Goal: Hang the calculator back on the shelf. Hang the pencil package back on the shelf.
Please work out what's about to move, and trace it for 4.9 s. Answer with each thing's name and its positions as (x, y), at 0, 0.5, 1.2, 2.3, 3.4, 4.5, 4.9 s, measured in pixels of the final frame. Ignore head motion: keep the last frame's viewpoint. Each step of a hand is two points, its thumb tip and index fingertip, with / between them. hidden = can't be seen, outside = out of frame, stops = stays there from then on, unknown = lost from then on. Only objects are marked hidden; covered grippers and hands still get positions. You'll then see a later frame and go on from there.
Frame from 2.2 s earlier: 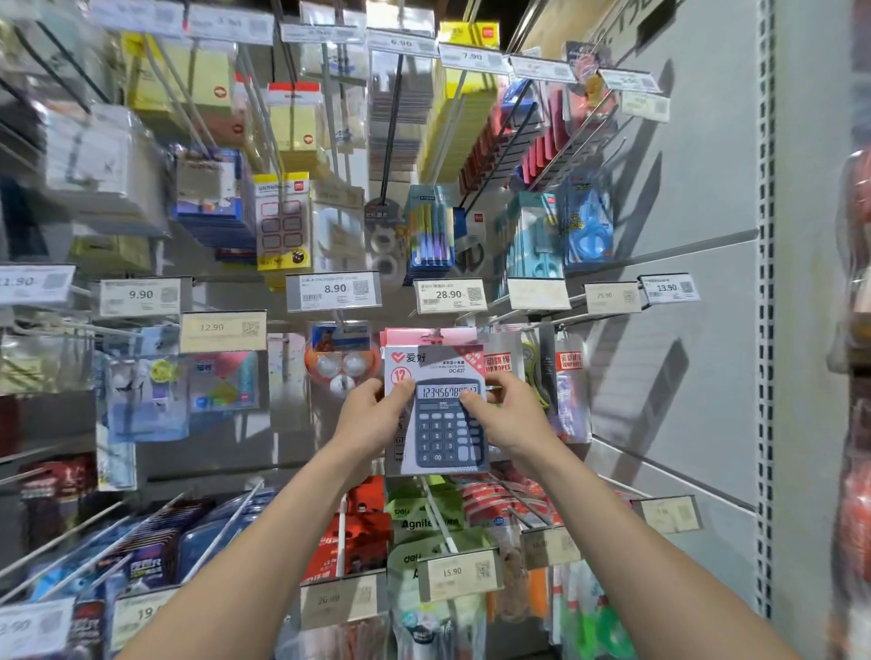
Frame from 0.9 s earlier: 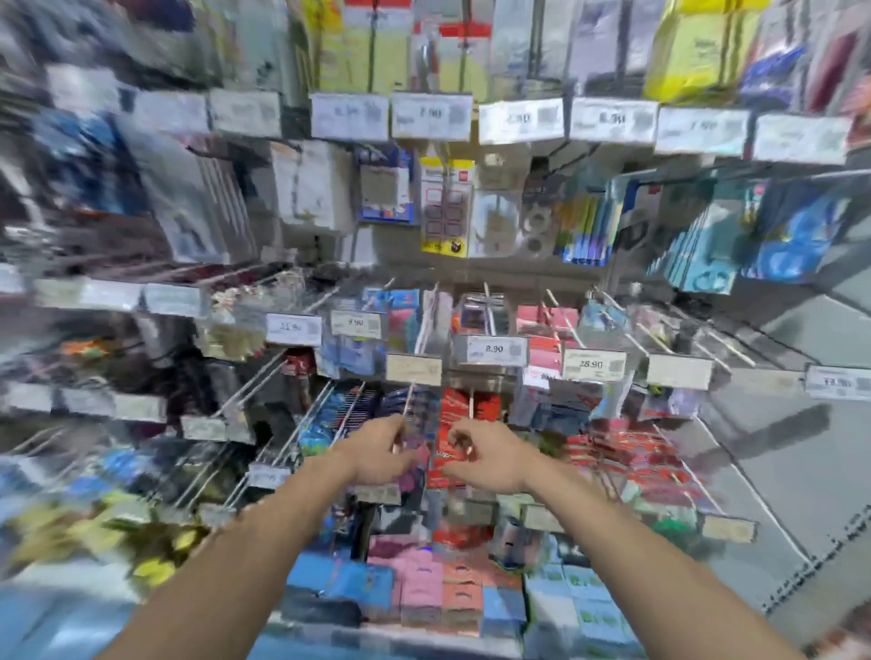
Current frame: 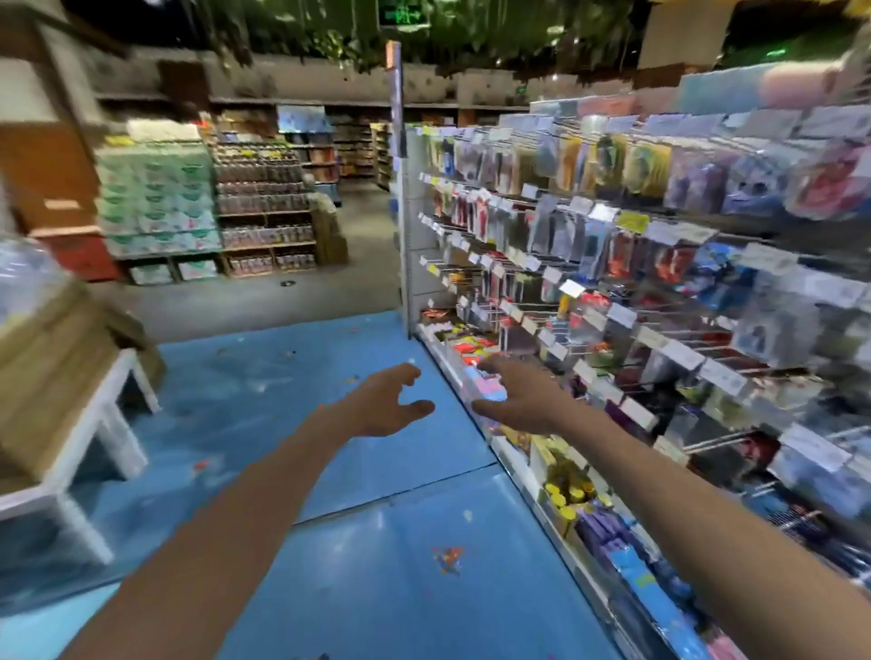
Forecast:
left hand: (428, 406)/(414, 377) outside outside outside outside outside outside
right hand: (472, 403)/(480, 363) (38, 453)/(53, 408) outside outside outside outside outside

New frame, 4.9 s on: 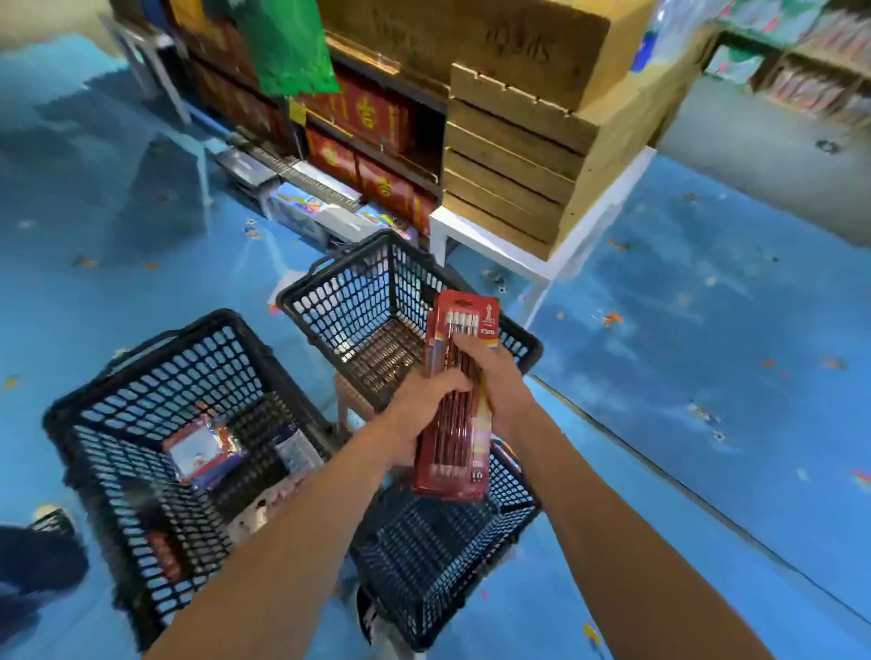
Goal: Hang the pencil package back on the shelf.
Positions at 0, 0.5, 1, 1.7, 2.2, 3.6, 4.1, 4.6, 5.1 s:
red pencil pack: (457, 396) outside outside hidden hidden outside outside outside outside
left hand: (474, 391)/(474, 388) outside outside unknown
right hand: (447, 340)/(447, 341) outside outside unknown

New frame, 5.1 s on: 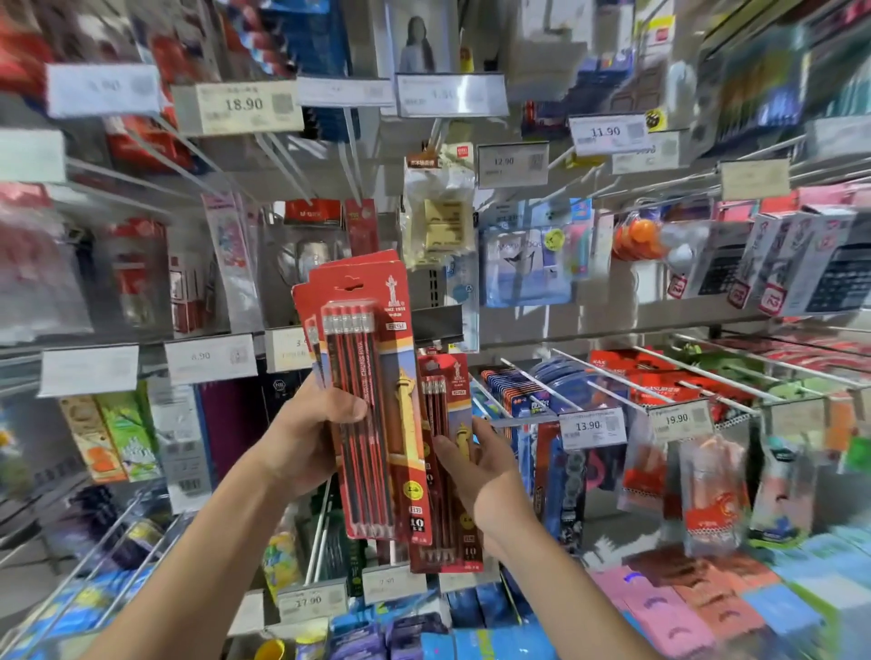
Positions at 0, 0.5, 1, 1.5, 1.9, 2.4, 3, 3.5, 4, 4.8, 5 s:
red pencil pack: (446, 463) (442, 431) (444, 418) (456, 383) (456, 383) (456, 383) hidden hidden hidden hidden hidden
red pencil pack: (367, 406) (389, 399) (391, 401) (389, 396) (448, 393) (495, 482) (451, 460) (448, 440) (442, 431) stops
red pencil pack: hidden hidden hidden hidden (375, 402) (381, 405) (382, 405) (379, 402) (382, 401) (481, 412) (476, 449)
left hand: (369, 410)/(406, 384) (379, 407)/(412, 378) (390, 403)/(412, 378) (400, 395)/(406, 373) (409, 365)/(424, 359) (381, 353)/(419, 368) (384, 347)/(422, 365) (386, 350)/(423, 367) (388, 349)/(411, 363) (352, 318)/(409, 344) (340, 312)/(406, 336)
right hand: (436, 429)/(467, 403) (436, 443)/(444, 429) (449, 446)/(447, 455) (402, 408)/(416, 407) (428, 420)/(442, 386) (471, 460)/(491, 420) (425, 453)/(437, 487) (434, 455)/(449, 480) (466, 407)/(462, 440) (478, 406)/(489, 411) (471, 445)/(479, 437)

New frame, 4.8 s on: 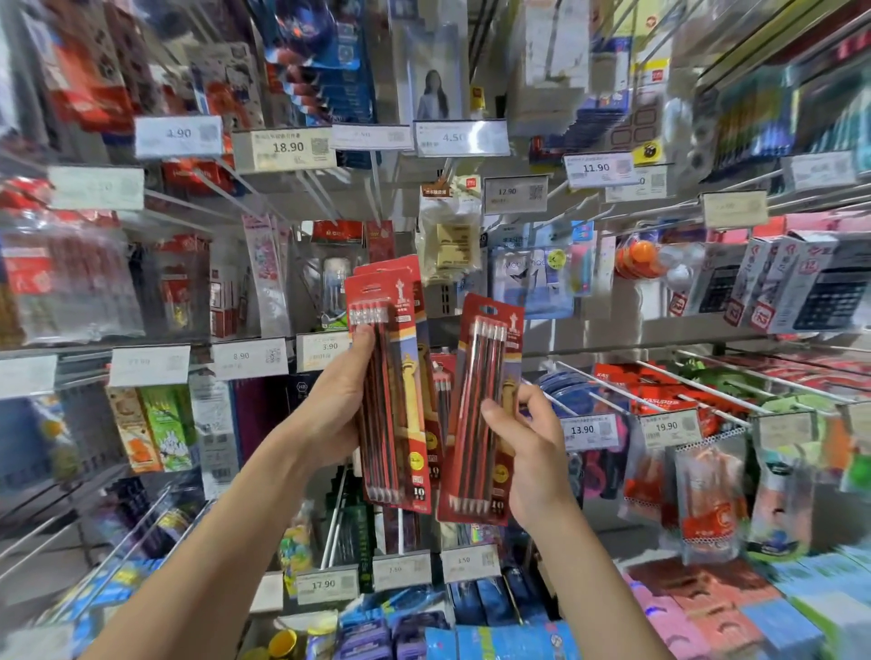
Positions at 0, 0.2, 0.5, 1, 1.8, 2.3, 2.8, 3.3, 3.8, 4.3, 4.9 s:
red pencil pack: (482, 411) (478, 445) (458, 453) (452, 451) (446, 429) (442, 378) (442, 378) (442, 378) (442, 378) (442, 378) hidden
red pencil pack: (389, 391) (385, 388) (388, 387) (387, 390) (390, 391) (390, 390) (395, 379) (401, 377) (402, 379) (463, 480) (446, 457)
left hand: (372, 326)/(420, 350) (362, 320)/(418, 342) (370, 321)/(419, 342) (371, 327)/(419, 345) (381, 331)/(416, 360) (388, 330)/(419, 357) (392, 334)/(423, 355) (400, 338)/(424, 349) (399, 337)/(424, 349) (349, 301)/(411, 316) (361, 310)/(410, 317)
right hand: (479, 404)/(489, 410) (472, 441)/(480, 434) (449, 451)/(465, 437) (441, 439)/(452, 447) (453, 448)/(448, 467) (393, 399)/(426, 373) (401, 380)/(426, 371) (402, 388)/(429, 367) (398, 388)/(430, 359) (463, 486)/(475, 468) (453, 462)/(465, 443)

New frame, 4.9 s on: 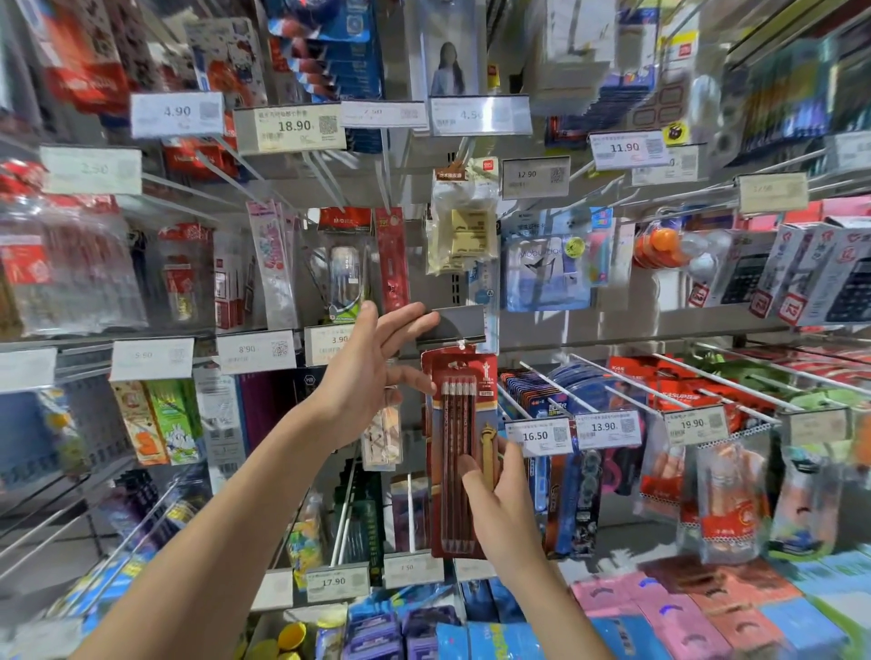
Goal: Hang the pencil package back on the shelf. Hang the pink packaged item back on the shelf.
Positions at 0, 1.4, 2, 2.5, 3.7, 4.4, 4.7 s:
red pencil pack: (463, 456) (450, 374) hidden hidden hidden hidden hidden
left hand: (373, 301)/(423, 308) (342, 442)/(343, 456) outside unknown
right hand: (468, 460)/(481, 440) (366, 566)/(391, 576) outside unknown

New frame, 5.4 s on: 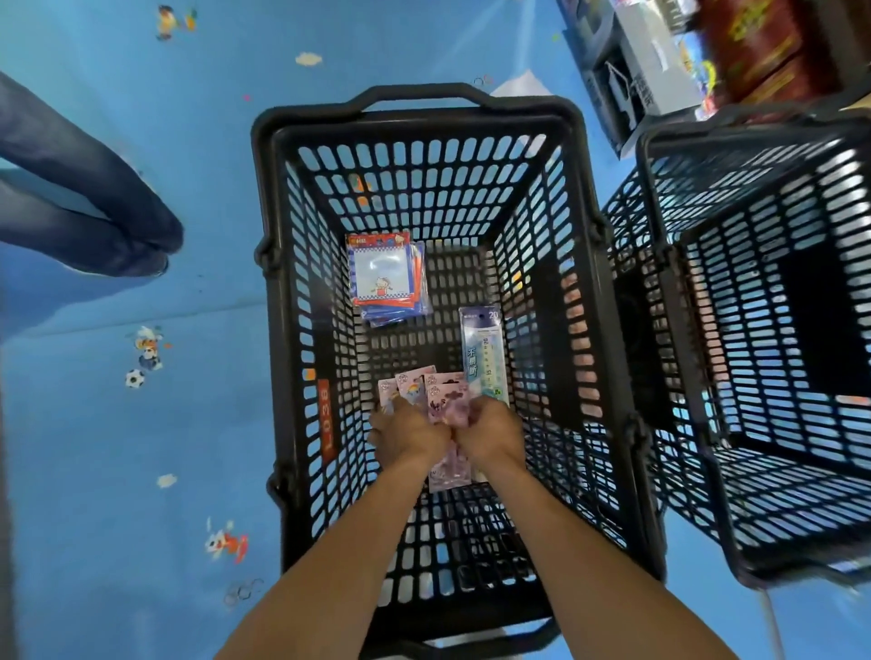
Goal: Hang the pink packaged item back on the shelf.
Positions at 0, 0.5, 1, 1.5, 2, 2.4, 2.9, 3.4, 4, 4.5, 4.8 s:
bunch of pink stationery packs: (435, 425) (427, 422) (430, 418) (445, 394) (779, 487) hidden hidden hidden hidden hidden hidden
left hand: (438, 426)/(404, 411) (439, 418)/(390, 392) (452, 400)/(414, 390) (457, 377)/(436, 342) (799, 423)/(726, 377) unknown
right hand: (453, 421)/(458, 413) (433, 431)/(450, 411) (436, 427)/(440, 403) (434, 391)/(444, 372) (794, 477)/(795, 444) unknown

